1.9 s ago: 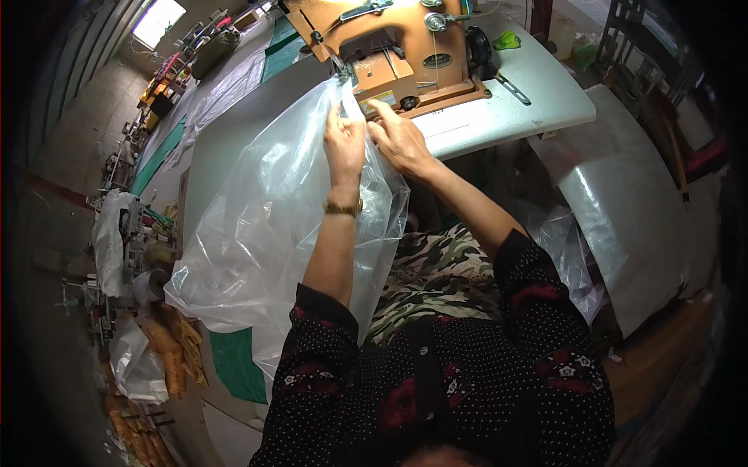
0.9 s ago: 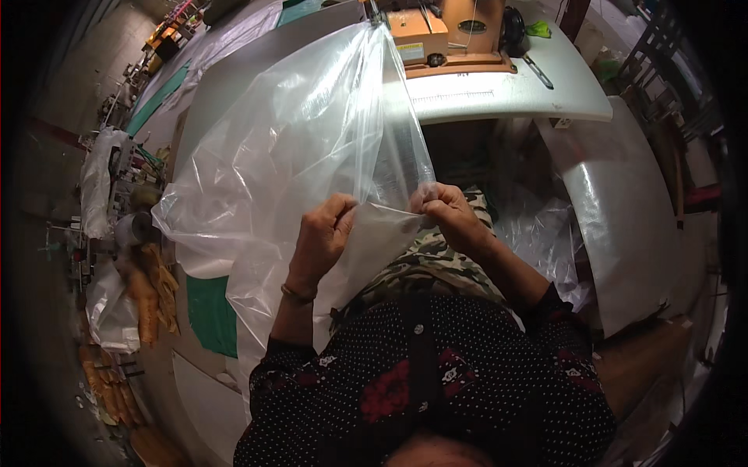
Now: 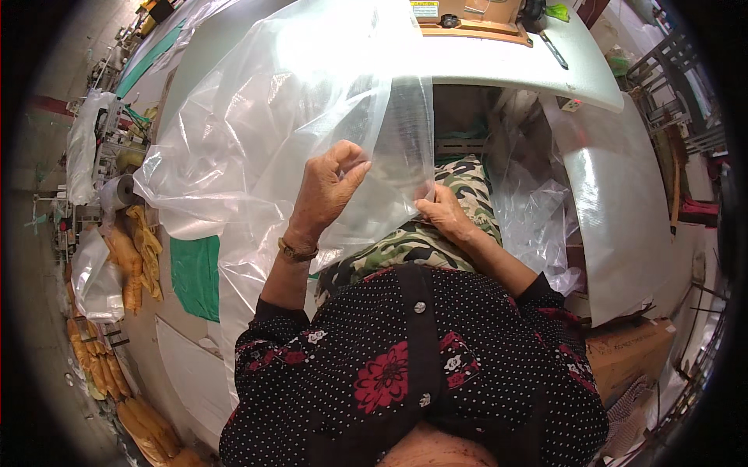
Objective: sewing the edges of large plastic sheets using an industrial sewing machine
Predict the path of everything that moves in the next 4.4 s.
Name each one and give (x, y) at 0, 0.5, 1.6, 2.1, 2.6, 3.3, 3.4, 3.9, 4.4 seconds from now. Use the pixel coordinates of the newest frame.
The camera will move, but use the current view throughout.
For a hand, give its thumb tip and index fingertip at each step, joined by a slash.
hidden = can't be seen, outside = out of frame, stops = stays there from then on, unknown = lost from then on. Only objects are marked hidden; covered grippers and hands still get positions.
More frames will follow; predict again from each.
large clear plastic sheet: (275, 134) (272, 125) (278, 122) (278, 116) (229, 102) (247, 126) (244, 131) (238, 146) (244, 131)
left hand: (368, 165)/(361, 166) (369, 160)/(366, 156) (367, 173)/(375, 181) (337, 161)/(339, 163) (331, 167)/(339, 156) (339, 173)/(335, 149) (338, 172)/(332, 144) (353, 157)/(337, 138) (344, 145)/(338, 140)
right hand: (416, 206)/(411, 199) (412, 146)/(421, 157) (379, 204)/(379, 198) (383, 170)/(386, 148) (264, 183)/(257, 167) (394, 30)/(381, 16) (391, 40)/(371, 27) (367, 143)/(344, 123) (373, 80)/(371, 71)

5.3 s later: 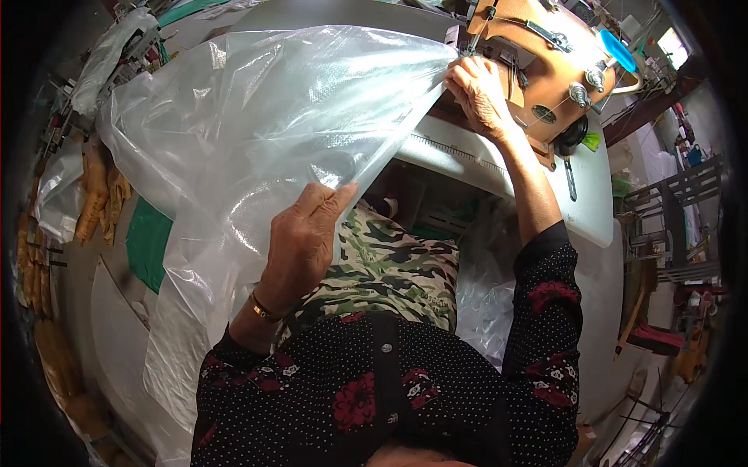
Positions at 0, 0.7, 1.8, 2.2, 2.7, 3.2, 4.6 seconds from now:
large clear plastic sheet: (257, 140) (247, 142) (315, 124) (328, 108) (326, 94) (313, 87) (275, 123)
left hand: (338, 215)/(352, 181) (331, 200)/(347, 179) (398, 233)/(412, 220) (418, 205)/(432, 191) (423, 163)/(435, 153) (449, 98)/(450, 95) (250, 92)/(235, 96)
right hand: (447, 84)/(450, 79) (445, 77)/(449, 74) (455, 92)/(456, 76) (455, 91)/(457, 77) (453, 93)/(457, 78) (455, 90)/(461, 75) (382, 80)/(411, 70)

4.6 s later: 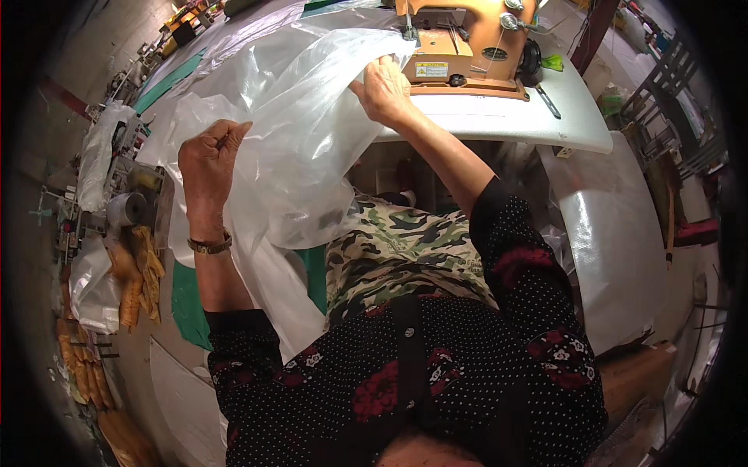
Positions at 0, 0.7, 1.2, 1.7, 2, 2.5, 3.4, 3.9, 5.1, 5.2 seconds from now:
large clear plastic sheet: (275, 146) (284, 151) (279, 172) (275, 172) (275, 169) (275, 170) (267, 152) (267, 188) (268, 197) (267, 197)
left hand: (245, 125)/(234, 132) (317, 194)/(315, 188) (374, 204)/(373, 200) (367, 195)/(363, 185) (367, 193)/(368, 193) (369, 196)/(370, 199) (373, 205)/(371, 205) (371, 203)/(371, 193) (375, 193)/(376, 174) (376, 193)/(377, 174)
right hand: (349, 84)/(370, 66) (374, 238)/(365, 215) (433, 202)/(438, 201) (380, 233)/(395, 236) (370, 237)/(383, 237) (363, 245)/(373, 240) (333, 210)/(325, 198) (391, 162)/(382, 157) (386, 158)/(386, 150) (387, 154)/(388, 146)

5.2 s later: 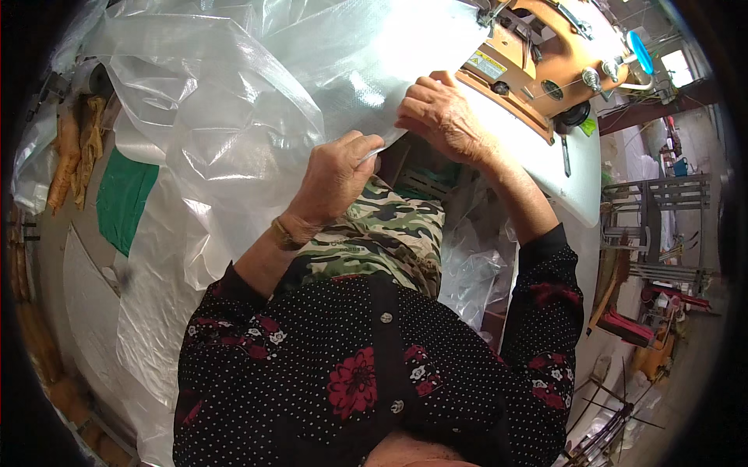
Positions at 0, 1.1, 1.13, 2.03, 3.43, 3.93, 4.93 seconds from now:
large clear plastic sheet: (240, 111) (296, 59) (300, 56) (291, 46) (287, 58) (278, 59) (289, 52)
left hand: (366, 159)/(378, 139) (407, 159)/(416, 149) (409, 154)/(418, 145) (390, 142)/(393, 97) (380, 117)/(377, 108) (394, 104)/(393, 102) (410, 83)/(413, 89)
right hand: (398, 122)/(404, 114) (455, 61)/(462, 54) (456, 60)/(463, 54) (480, 70)/(491, 59) (406, 119)/(432, 108) (399, 117)/(427, 97) (409, 114)/(415, 99)

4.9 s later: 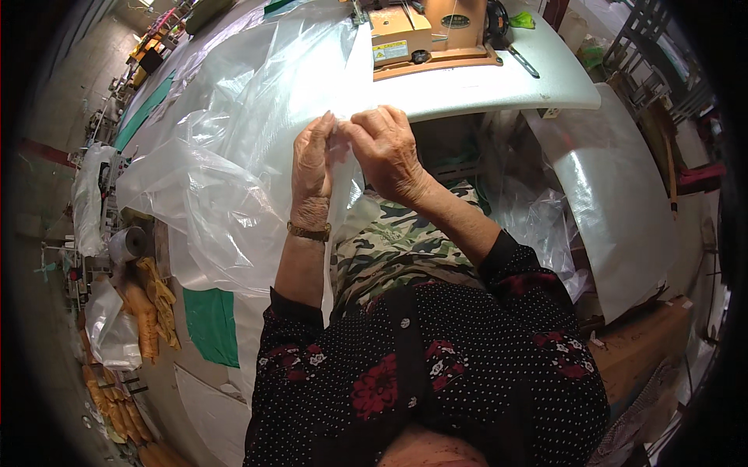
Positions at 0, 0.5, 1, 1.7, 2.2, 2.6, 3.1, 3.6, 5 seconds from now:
large clear plastic sheet: (240, 163) (253, 143) (249, 141) (247, 153) (252, 180) (254, 185) (252, 196) (249, 197) (241, 127)
left hand: (333, 120)/(339, 122) (315, 62)/(312, 60) (351, 138)/(343, 141) (357, 137)/(352, 139) (363, 138)/(365, 140) (361, 141)/(367, 144) (366, 142)/(348, 115) (357, 142)/(356, 122) (366, 61)/(365, 59)
right hand: (352, 140)/(345, 128) (279, 61)/(293, 45) (347, 183)/(345, 162) (315, 199)/(312, 194) (368, 121)/(358, 116) (376, 129)/(366, 127) (375, 133)/(368, 129) (366, 102)/(357, 100) (377, 52)/(366, 39)

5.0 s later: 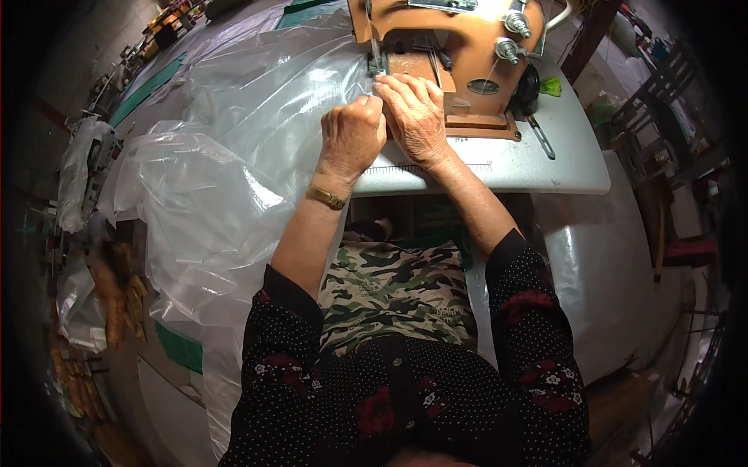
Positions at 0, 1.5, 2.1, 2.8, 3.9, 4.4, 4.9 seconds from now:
large clear plastic sheet: (228, 169) (220, 179) (218, 172) (224, 170) (218, 171) (233, 174) (255, 163)
left hand: (375, 115)/(375, 111) (377, 110)/(373, 111) (379, 104)/(376, 101) (380, 103)/(377, 101) (385, 86)/(373, 88) (258, 118)/(235, 118) (261, 129)/(256, 131)
right hand: (389, 105)/(380, 88) (390, 104)/(382, 85) (385, 105)/(384, 82) (383, 105)/(384, 83) (390, 105)/(386, 84) (332, 27)/outside outside

